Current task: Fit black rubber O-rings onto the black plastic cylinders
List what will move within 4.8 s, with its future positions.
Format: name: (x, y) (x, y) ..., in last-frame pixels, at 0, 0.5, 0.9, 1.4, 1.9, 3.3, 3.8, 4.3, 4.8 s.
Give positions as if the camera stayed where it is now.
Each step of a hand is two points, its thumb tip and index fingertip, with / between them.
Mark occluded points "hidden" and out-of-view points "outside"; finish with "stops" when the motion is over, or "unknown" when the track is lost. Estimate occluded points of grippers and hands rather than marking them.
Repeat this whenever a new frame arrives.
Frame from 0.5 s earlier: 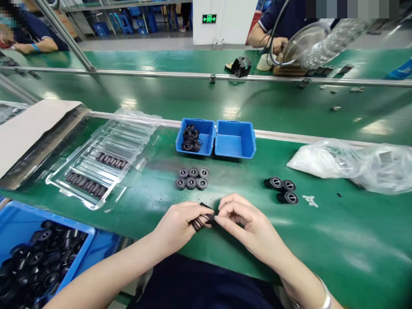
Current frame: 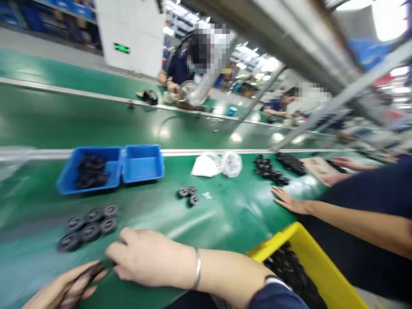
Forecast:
bunch of black rubber O-rings: (107, 266) (111, 264) (132, 260) (116, 261) hidden hidden hidden hidden hidden
right hand: (115, 269)/(117, 253) (149, 248)/(146, 225) (149, 243)/(152, 247) (145, 222)/(155, 228) (145, 221)/(151, 223) (151, 223)/(144, 229) (158, 226)/(146, 226) (151, 224)/(144, 231) (155, 224)/(144, 228)

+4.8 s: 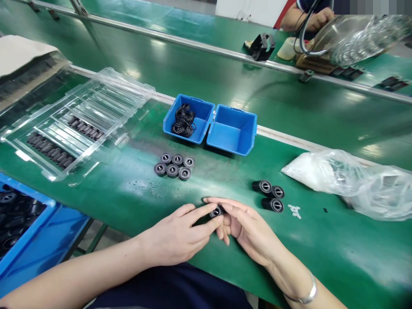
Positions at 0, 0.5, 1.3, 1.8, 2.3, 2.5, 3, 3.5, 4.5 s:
black plastic cylinder: (217, 211) (217, 210) (217, 213) (217, 212) (216, 211) (216, 208) (215, 184) (218, 197) (198, 164)
left hand: (206, 239)/(208, 235) (202, 243)/(207, 236) (205, 244)/(206, 237) (200, 245)/(203, 239) (201, 243)/(200, 237) (202, 239)/(202, 231) (202, 212)/(206, 209) (205, 222)/(212, 214) (175, 180)/(183, 179)
right hand: (222, 205)/(207, 200) (220, 202)/(206, 203) (221, 202)/(212, 201) (223, 200)/(214, 199) (220, 202)/(210, 201) (223, 200)/(213, 195) (225, 203)/(226, 182) (221, 204)/(218, 184) (205, 186)/(197, 169)

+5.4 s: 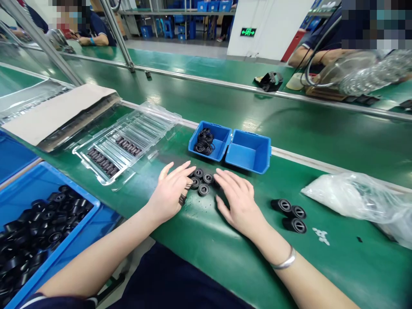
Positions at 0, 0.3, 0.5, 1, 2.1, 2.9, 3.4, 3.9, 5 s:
black plastic cylinder: (281, 206) (281, 206) (281, 206) (281, 206) (281, 206) (282, 208) (282, 209) (227, 221) (227, 221)
bunch of black rubber O-rings: (184, 195) (174, 194) (181, 182) (179, 178) (183, 203) (165, 191) (190, 235) (215, 239) (196, 238)
left hand: (183, 186)/(193, 187) (176, 184)/(185, 185) (186, 175)/(192, 178) (186, 169)/(190, 174) (186, 194)/(193, 195) (169, 181)/(176, 182) (184, 229)/(197, 237) (229, 234)/(237, 237) (198, 228)/(209, 225)
right hand: (220, 195)/(214, 176) (218, 194)/(217, 172) (211, 196)/(211, 171) (207, 201)/(207, 176) (204, 198)/(196, 182) (260, 204)/(258, 185) (282, 217)/(282, 203) (240, 241)/(237, 235) (237, 217)/(239, 227)

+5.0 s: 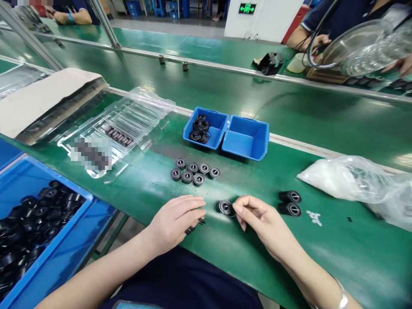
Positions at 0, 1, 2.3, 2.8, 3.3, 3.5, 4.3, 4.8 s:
left hand: (195, 216)/(207, 213) (212, 229)/(220, 222) (213, 236)/(217, 232) (214, 238)/(218, 234) (215, 240)/(219, 235) (215, 240)/(218, 236) (208, 241)/(216, 235) (213, 242)/(217, 235)
right hand: (235, 204)/(237, 214) (231, 202)/(232, 205) (237, 207)/(222, 201) (236, 208)/(223, 200) (230, 202)/(220, 203) (231, 200)/(222, 201) stops

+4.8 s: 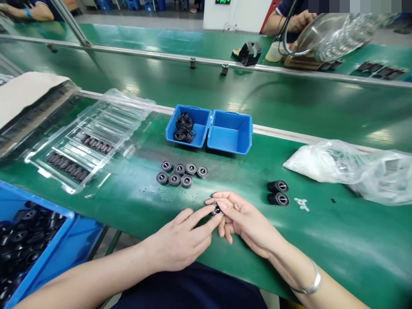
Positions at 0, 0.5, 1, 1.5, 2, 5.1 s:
black plastic cylinder: (216, 209) (212, 200) (202, 182) stops
left hand: (205, 244)/(209, 234) (204, 234)/(209, 224) (189, 213)/(193, 207) (163, 203)/(173, 196) (168, 204)/(175, 193) unknown
right hand: (220, 200)/(213, 199) (223, 198)/(216, 191) (220, 204)/(215, 194) (195, 208)/(179, 190) (193, 199)/(177, 183) (241, 261)/(244, 253)

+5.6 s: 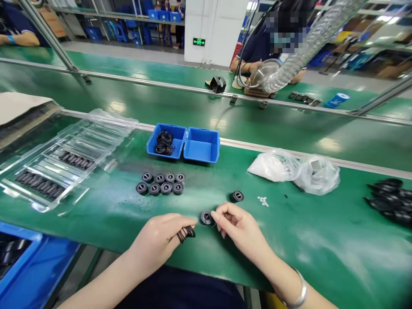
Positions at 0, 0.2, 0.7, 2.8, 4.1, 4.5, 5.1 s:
bunch of black rubber O-rings: (186, 233) (186, 232) (197, 244) hidden hidden hidden hidden
left hand: (189, 229)/(199, 225) (185, 227)/(195, 223) (193, 239)/(204, 233) unknown

